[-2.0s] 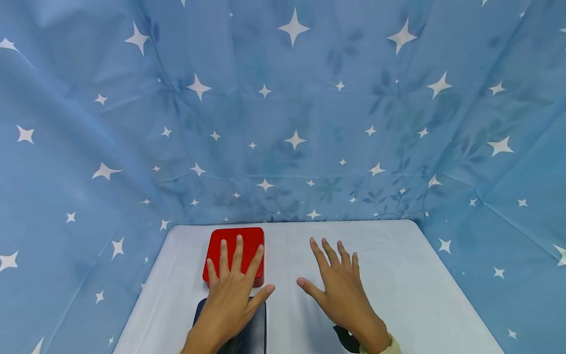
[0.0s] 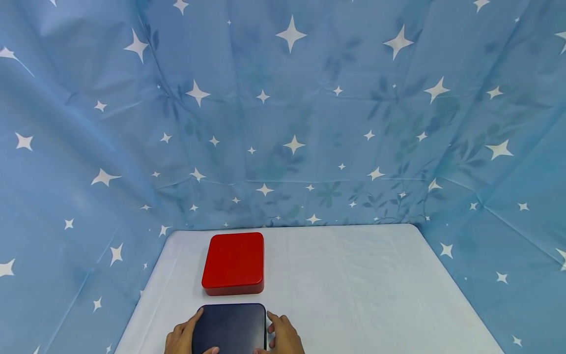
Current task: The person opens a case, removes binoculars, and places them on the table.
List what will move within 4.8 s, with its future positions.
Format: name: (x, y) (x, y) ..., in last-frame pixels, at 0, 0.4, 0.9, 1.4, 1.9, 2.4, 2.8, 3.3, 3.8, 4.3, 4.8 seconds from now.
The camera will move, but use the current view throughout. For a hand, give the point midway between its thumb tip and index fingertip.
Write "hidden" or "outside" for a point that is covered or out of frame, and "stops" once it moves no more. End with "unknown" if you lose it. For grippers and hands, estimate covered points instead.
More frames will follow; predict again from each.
dark blue tin lid: (230, 331) (229, 331) (229, 331) (228, 329) (228, 329) (235, 325) (244, 321) (256, 320) (271, 319) (283, 320) (294, 320)
left hand: (212, 338) (211, 341) (211, 342) (212, 335) (210, 339) (218, 329) (224, 328) (236, 326) (251, 324) (262, 325) (272, 326)
right hand: (265, 334) (264, 334) (265, 334) (264, 331) (264, 331) (271, 326) (279, 322) (291, 321) (307, 322) (318, 325) (329, 326)

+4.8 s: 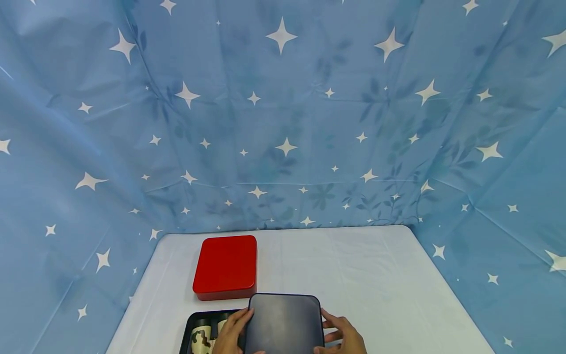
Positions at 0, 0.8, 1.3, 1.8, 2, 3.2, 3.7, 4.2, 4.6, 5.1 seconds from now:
dark blue tin lid: (285, 325) (302, 326) (310, 327) (316, 328) (317, 330) stops
left hand: (264, 331) (281, 331) (289, 334) (297, 335) (298, 337) (298, 341) (299, 342) (307, 340) (307, 338) (287, 333)
right hand: (321, 330) (340, 334) (348, 335) (355, 335) (357, 339) unknown

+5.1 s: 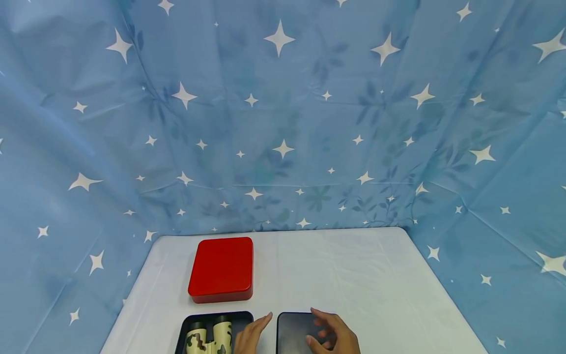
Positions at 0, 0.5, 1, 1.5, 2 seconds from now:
left hand: (284, 335) (262, 329) (240, 329) (222, 332) (216, 340)
right hand: (312, 323) (290, 326) (272, 328) (259, 330) (252, 333)

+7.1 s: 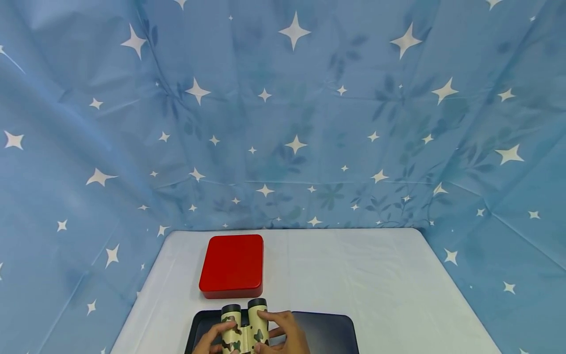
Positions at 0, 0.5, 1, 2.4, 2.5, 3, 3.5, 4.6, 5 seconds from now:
camouflage binoculars: (245, 332) (258, 331) (272, 332) (302, 336) (305, 336) (318, 337) (329, 336) (347, 339) (355, 341)
left hand: (242, 338) (256, 338) (269, 333) (300, 345) (303, 345) (316, 344) (325, 342) (343, 345) (349, 346)
right hand: (260, 328) (274, 326) (286, 329) (317, 336) (319, 336) (337, 341) (348, 340) (365, 344) (373, 346)

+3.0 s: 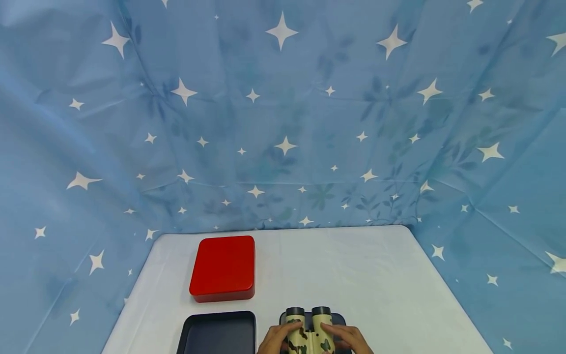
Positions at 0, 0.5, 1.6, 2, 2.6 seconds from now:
camouflage binoculars: (310, 336) (321, 335) (339, 337) (347, 339) (357, 341)
left hand: (308, 344) (318, 341) (335, 343) (341, 344) (351, 346)
right hand: (329, 340) (340, 338) (357, 341) (365, 343) (374, 346)

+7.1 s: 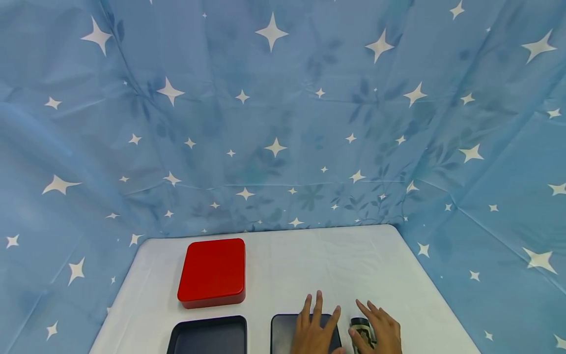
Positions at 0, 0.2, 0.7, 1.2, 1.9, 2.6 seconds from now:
left hand: (351, 329) (342, 326) (319, 317) (296, 306) (272, 297) (249, 287)
right hand: (360, 321) (350, 316) (328, 311) (311, 302) (292, 288) (277, 279)

